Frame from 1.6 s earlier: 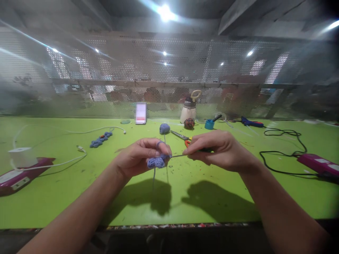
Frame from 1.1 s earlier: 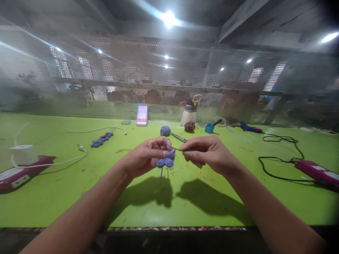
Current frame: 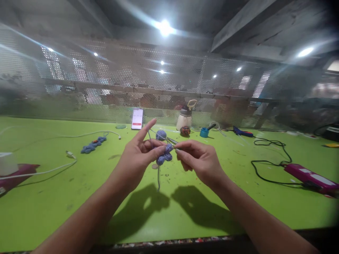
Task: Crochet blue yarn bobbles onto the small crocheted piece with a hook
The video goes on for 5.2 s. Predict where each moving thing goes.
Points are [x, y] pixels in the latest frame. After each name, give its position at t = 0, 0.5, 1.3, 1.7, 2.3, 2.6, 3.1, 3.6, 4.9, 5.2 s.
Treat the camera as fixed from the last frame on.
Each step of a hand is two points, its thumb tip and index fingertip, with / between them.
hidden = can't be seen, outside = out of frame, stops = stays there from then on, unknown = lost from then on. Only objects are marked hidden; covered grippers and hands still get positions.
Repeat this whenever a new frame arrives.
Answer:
small blue crocheted bobble piece: [165, 155] [161, 159] [165, 163] [168, 153] [159, 156] [161, 160] [168, 163] [162, 167] [158, 163] [157, 164]
crochet hook with green handle: [179, 149] [187, 150] [179, 152] [178, 158] [184, 149] [181, 153] [176, 151] [174, 155] [183, 152] [183, 153]
left hand: [169, 148]/[155, 121] [166, 151]/[158, 121] [169, 155]/[172, 131] [166, 156]/[175, 127] [163, 149]/[158, 121] [166, 153]/[164, 128] [168, 155]/[172, 133] [172, 156]/[164, 130] [168, 154]/[149, 126] [163, 153]/[152, 127]
right hand: [176, 153]/[175, 151] [183, 153]/[179, 153] [179, 157]/[177, 156] [174, 153]/[174, 154] [180, 153]/[177, 151] [179, 156]/[177, 155] [176, 156]/[169, 150] [172, 159]/[166, 153] [180, 155]/[173, 154] [181, 156]/[175, 155]

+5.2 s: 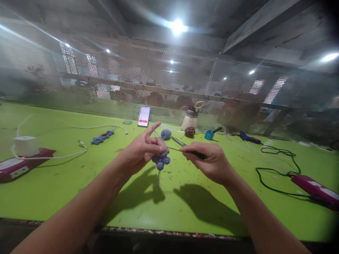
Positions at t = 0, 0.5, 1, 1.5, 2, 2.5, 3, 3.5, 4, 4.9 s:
small blue crocheted bobble piece: [161, 159] [163, 164] [169, 158] [161, 157] [162, 156] [163, 155] [164, 168] [165, 165] [165, 163] [167, 168]
crochet hook with green handle: [188, 152] [179, 153] [179, 149] [181, 152] [180, 158] [186, 149] [179, 152] [183, 158] [181, 151] [182, 159]
left hand: [169, 150]/[159, 124] [173, 157]/[168, 123] [176, 149]/[159, 119] [169, 149]/[162, 123] [172, 155]/[170, 120] [167, 146]/[159, 116] [175, 160]/[172, 127] [174, 156]/[176, 124] [170, 153]/[164, 125] [177, 160]/[170, 125]
right hand: [186, 154]/[180, 153] [177, 155]/[175, 153] [178, 151]/[177, 149] [180, 155]/[177, 152] [176, 152]/[175, 152] [182, 152]/[179, 150] [177, 153]/[176, 152] [175, 152]/[172, 145] [178, 153]/[173, 145] [175, 153]/[172, 148]

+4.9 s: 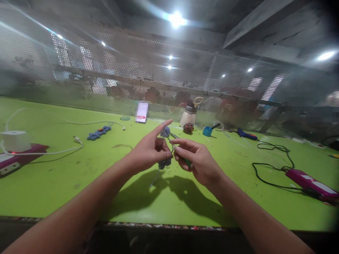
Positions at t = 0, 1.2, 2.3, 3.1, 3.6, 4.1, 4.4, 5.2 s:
small blue crocheted bobble piece: [165, 163] [169, 153] [174, 141] [162, 149] [162, 148] [162, 151] [160, 151] [163, 153]
crochet hook with green handle: [180, 154] [175, 149] [183, 143] [176, 136] [179, 141] [178, 143] [178, 144] [176, 147]
left hand: [175, 155]/[169, 120] [164, 137]/[162, 143] [177, 147]/[161, 114] [166, 144]/[164, 123] [168, 146]/[164, 123] [171, 144]/[164, 126] [172, 153]/[167, 128] [169, 156]/[168, 123]
right hand: [174, 149]/[170, 143] [174, 151]/[170, 146] [179, 136]/[176, 133] [174, 139]/[170, 137] [177, 143]/[170, 138] [177, 145]/[169, 142] [177, 146]/[169, 142] [175, 150]/[167, 147]

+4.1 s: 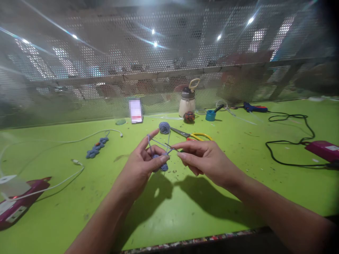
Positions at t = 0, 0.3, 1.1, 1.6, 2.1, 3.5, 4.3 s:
small blue crocheted bobble piece: [163, 163] [161, 164] [164, 165] [163, 160] [176, 169] [170, 170] [167, 166]
left hand: [171, 156]/[159, 131] [174, 165]/[163, 133] [172, 167]/[163, 128] [169, 163]/[161, 131] [174, 158]/[155, 130] [173, 156]/[164, 135] [172, 167]/[167, 135]
right hand: [178, 155]/[168, 149] [178, 155]/[169, 149] [177, 159]/[168, 155] [183, 157]/[174, 151] [176, 161]/[168, 155] [170, 164]/[171, 162] [174, 167]/[177, 166]

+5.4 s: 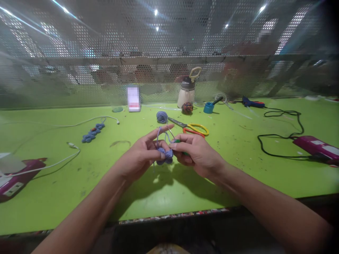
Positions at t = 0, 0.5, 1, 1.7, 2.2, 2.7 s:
small blue crocheted bobble piece: [165, 156] [164, 155] [164, 150] [164, 146] [163, 152] [162, 146]
left hand: [169, 157]/[172, 126] [168, 156]/[173, 131] [166, 150]/[170, 134] [166, 150]/[167, 126] [168, 159]/[172, 135] [165, 155]/[163, 129]
right hand: [168, 146]/[177, 149] [167, 147]/[175, 149] [169, 143]/[176, 145] [172, 140]/[178, 142] [169, 144]/[175, 146] [171, 142]/[176, 144]

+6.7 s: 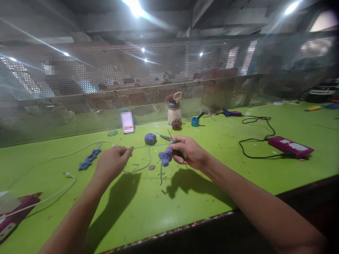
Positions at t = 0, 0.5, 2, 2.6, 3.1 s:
small blue crocheted bobble piece: [166, 157] [164, 162] [150, 167] stops
crochet hook with green handle: [175, 145] [173, 151] [159, 158] [161, 159] [163, 159]
left hand: [135, 150]/[133, 155] [147, 157]/[144, 141] [155, 168]/[138, 135] [152, 167]/[138, 137] [151, 166]/[144, 139]
right hand: [168, 147]/[173, 147] [164, 152]/[169, 151] [159, 162]/[157, 161] [161, 163]/[153, 158] [164, 162]/[154, 160]

